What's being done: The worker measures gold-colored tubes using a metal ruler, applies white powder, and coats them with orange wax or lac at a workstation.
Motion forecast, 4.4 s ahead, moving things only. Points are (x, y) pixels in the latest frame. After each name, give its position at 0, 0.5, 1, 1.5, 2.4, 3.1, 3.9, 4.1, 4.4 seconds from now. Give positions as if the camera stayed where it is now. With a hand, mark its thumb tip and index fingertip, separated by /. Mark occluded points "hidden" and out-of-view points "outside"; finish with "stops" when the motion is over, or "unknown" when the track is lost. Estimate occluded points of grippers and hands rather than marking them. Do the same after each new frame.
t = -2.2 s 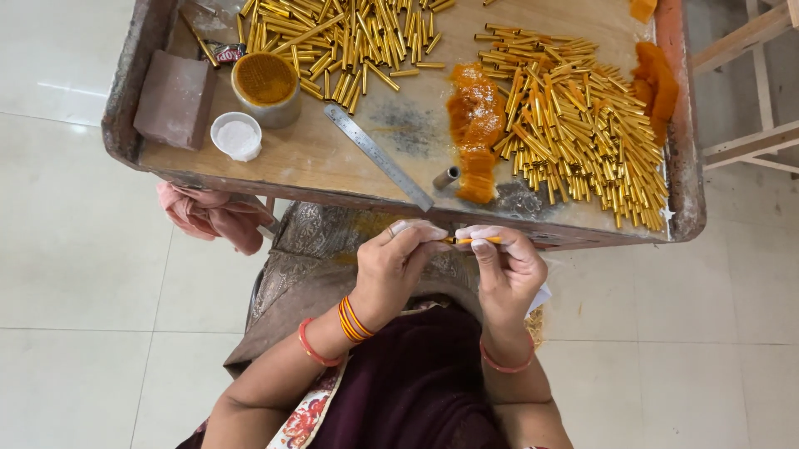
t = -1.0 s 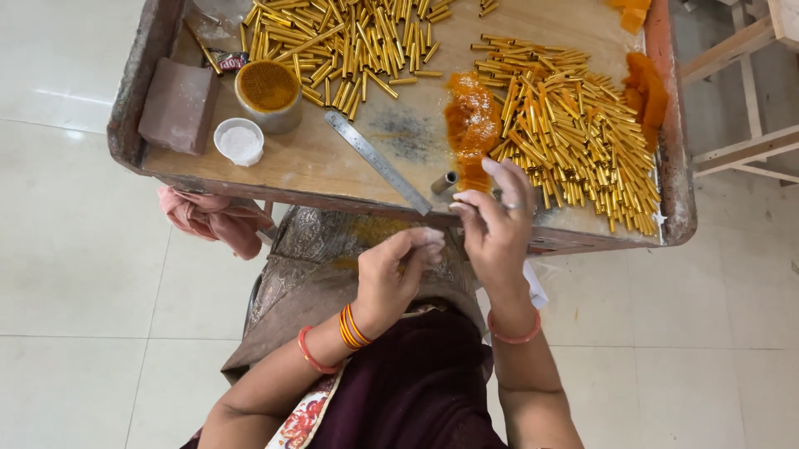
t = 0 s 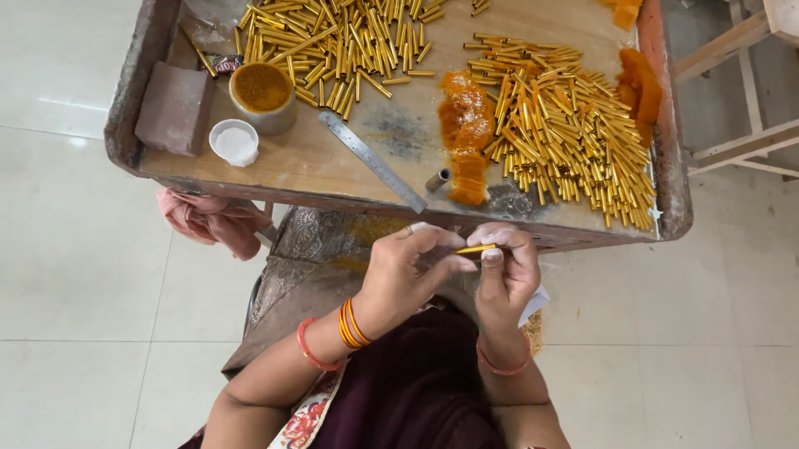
gold metal tube: (476, 249) (453, 241) (449, 255) (456, 260) (441, 263) (454, 258) (446, 260) stops
left hand: (467, 264)/(457, 242) (449, 247)/(455, 241) (446, 254)/(453, 246) (457, 266)/(462, 248) (438, 258)/(449, 246) (454, 267)/(461, 253) (446, 258)/(452, 251) stops
right hand: (489, 248)/(490, 242) (454, 260)/(465, 259) (463, 246)/(463, 241) (468, 240)/(469, 240) (478, 205)/(481, 202) (458, 242)/(466, 241) (458, 243)/(456, 243) (463, 238)/(461, 238) (481, 233)/(478, 235)

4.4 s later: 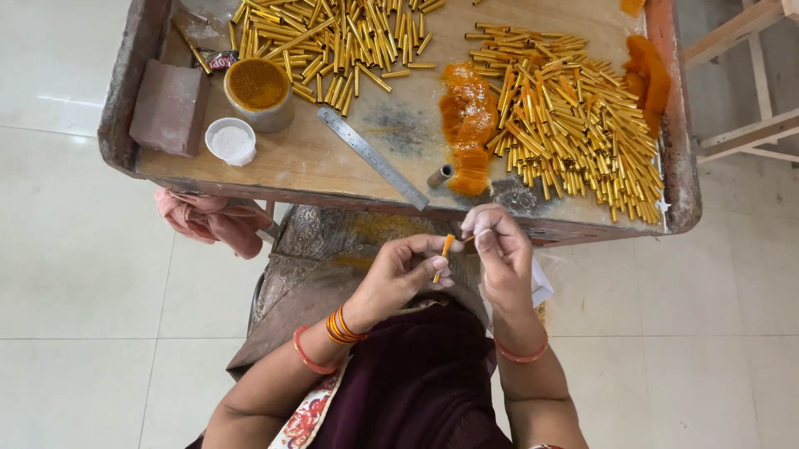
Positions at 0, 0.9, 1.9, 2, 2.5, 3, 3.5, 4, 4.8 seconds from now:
gold metal tube: (441, 264) (488, 228) (479, 207) (483, 211) (483, 197) hidden hidden hidden hidden
gold metal tube: (396, 75) (396, 75) (396, 75) (396, 75) (396, 75) (396, 75) (407, 112) (419, 153) (408, 168)
small gray metal cylinder: (439, 176) (439, 176) (439, 176) (439, 176) (439, 176) (439, 176) (457, 177) (450, 180) (451, 188)
left hand: (443, 262)/(457, 248) (443, 262)/(438, 255) (445, 246)/(444, 223) (449, 247)/(444, 233) (467, 296)/(459, 289) (403, 170)/(410, 141) (414, 113)/(419, 99) (416, 162)/(417, 153) (432, 264)/(456, 276)
right hand: (478, 231)/(475, 233) (501, 225)/(500, 219) (465, 204)/(477, 196) (483, 208)/(487, 204) (485, 198)/(494, 193) (441, 184)/(474, 142) (450, 182)/(466, 166) (441, 187)/(456, 168) (436, 201)/(456, 184)

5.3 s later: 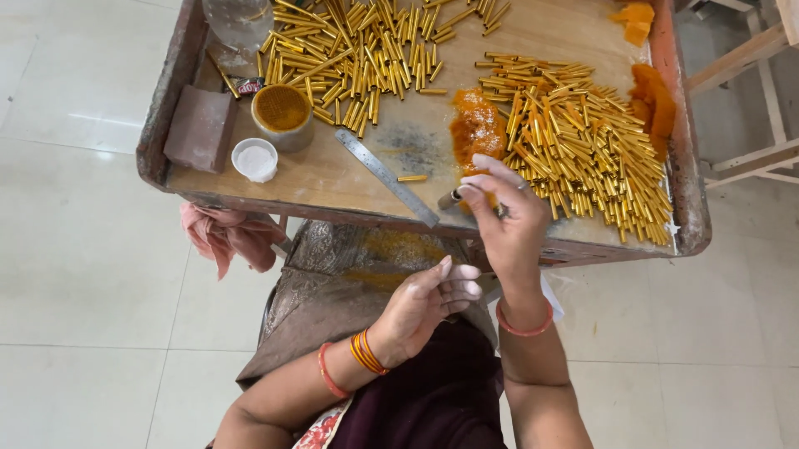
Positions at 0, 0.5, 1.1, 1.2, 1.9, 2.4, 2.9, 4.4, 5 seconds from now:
gold metal tube: (462, 192) (473, 256) (484, 261) (458, 261) (447, 272) (441, 245) (446, 229) stops
left hand: (443, 260)/(470, 273) (452, 258)/(457, 242) (455, 271)/(452, 250) (452, 272)/(455, 256) (435, 259)/(434, 259) (398, 225)/(394, 204) (415, 236)/(400, 201) (414, 238)/(426, 207) (420, 242)/(429, 213)
right hand: (465, 189)/(472, 179) (488, 254)/(485, 250) (501, 263)/(503, 257) (470, 273)/(480, 268) (446, 283)/(445, 261) (444, 254)/(445, 239) (449, 239)/(449, 224) stops

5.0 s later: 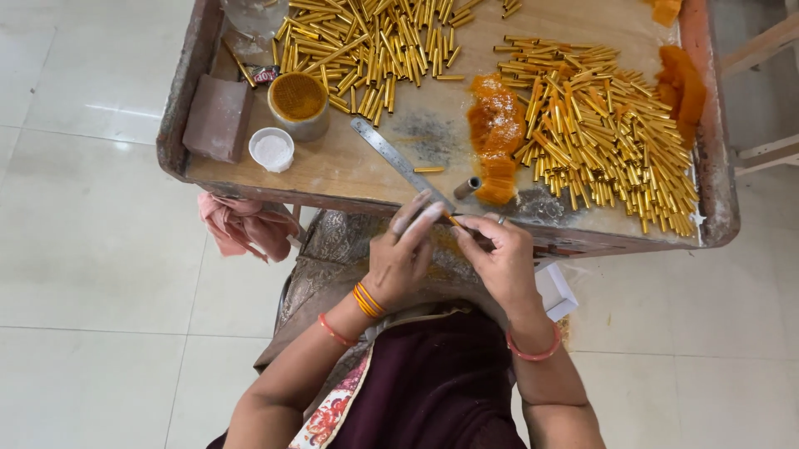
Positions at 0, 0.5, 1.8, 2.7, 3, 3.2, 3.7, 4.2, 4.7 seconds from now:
gold metal tube: (454, 222) (461, 252) hidden hidden hidden hidden hidden hidden hidden
gold metal tube: (428, 170) (428, 170) (496, 247) (497, 259) (499, 257) (501, 254) (496, 264) (477, 257) (476, 230)
left hand: (429, 235)/(438, 206) (406, 199)/(406, 158) (494, 254)/(497, 206) (492, 267)/(489, 210) (493, 263)/(490, 209) (494, 262)/(491, 207) (488, 272)/(493, 222) (469, 275)/(478, 266) (466, 250)/(472, 237)
right hand: (456, 231)/(458, 219) (465, 264)/(455, 255) (511, 177)/(511, 162) (512, 187)/(518, 175) (502, 186)/(506, 177) (504, 184)/(508, 179) (504, 184)/(509, 178) (507, 184)/(513, 179) (483, 261)/(480, 259)

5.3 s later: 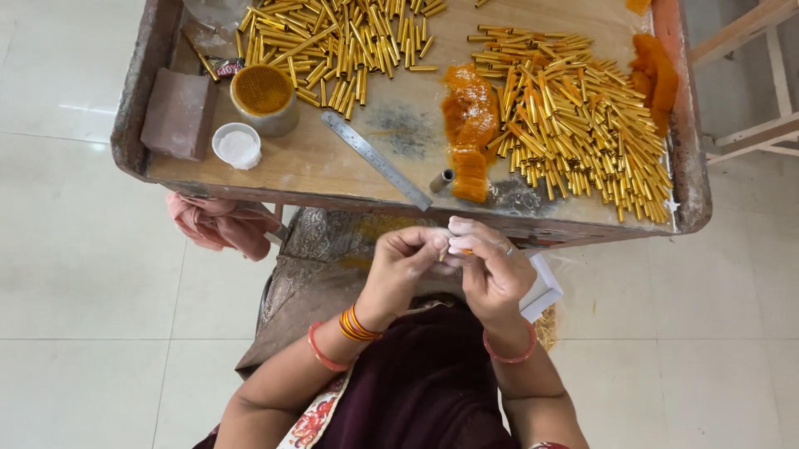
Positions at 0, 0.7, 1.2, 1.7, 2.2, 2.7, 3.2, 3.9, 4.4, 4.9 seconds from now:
gold metal tube: (442, 253) (446, 243) (439, 239) (463, 197) (449, 194) (459, 208) (465, 262) (463, 234) (466, 250) (459, 256)
left hand: (440, 241)/(449, 241) (436, 248)/(434, 238) (432, 244)/(426, 235) (410, 237)/(413, 217) (409, 234)/(409, 224) (400, 262)/(406, 253) (457, 284)/(449, 260) (460, 236)/(468, 234) (465, 252)/(470, 243) (461, 255)/(468, 238)
right hand: (456, 244)/(461, 240) (466, 239)/(466, 234) (439, 246)/(441, 224) (453, 198)/(460, 190) (445, 198)/(454, 190) (464, 204)/(471, 191) (474, 265)/(476, 251) (476, 252)/(487, 245) (479, 236)/(481, 233) (481, 228)/(477, 228)

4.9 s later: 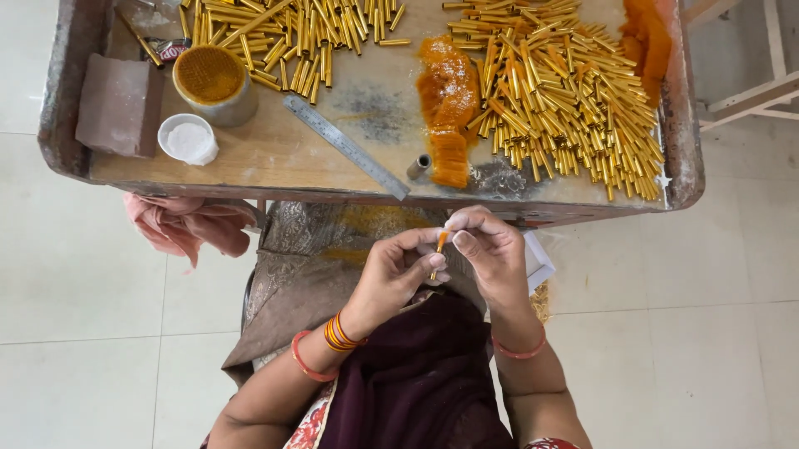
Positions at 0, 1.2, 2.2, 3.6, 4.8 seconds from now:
gold metal tube: (437, 259) (451, 196) hidden hidden (462, 245)
gold metal tube: (395, 42) (395, 42) (395, 42) (403, 153) (390, 156)
small gray metal cylinder: (418, 166) (418, 166) (432, 164) (437, 165) (422, 171)
left hand: (439, 257)/(447, 238) (401, 224)/(396, 200) (388, 136)/(390, 92) (393, 162)/(394, 153) (447, 230)/(462, 219)
right hand: (459, 229)/(456, 228) (455, 187)/(466, 185) (435, 166)/(447, 143) (428, 170)/(443, 150) (475, 244)/(473, 233)

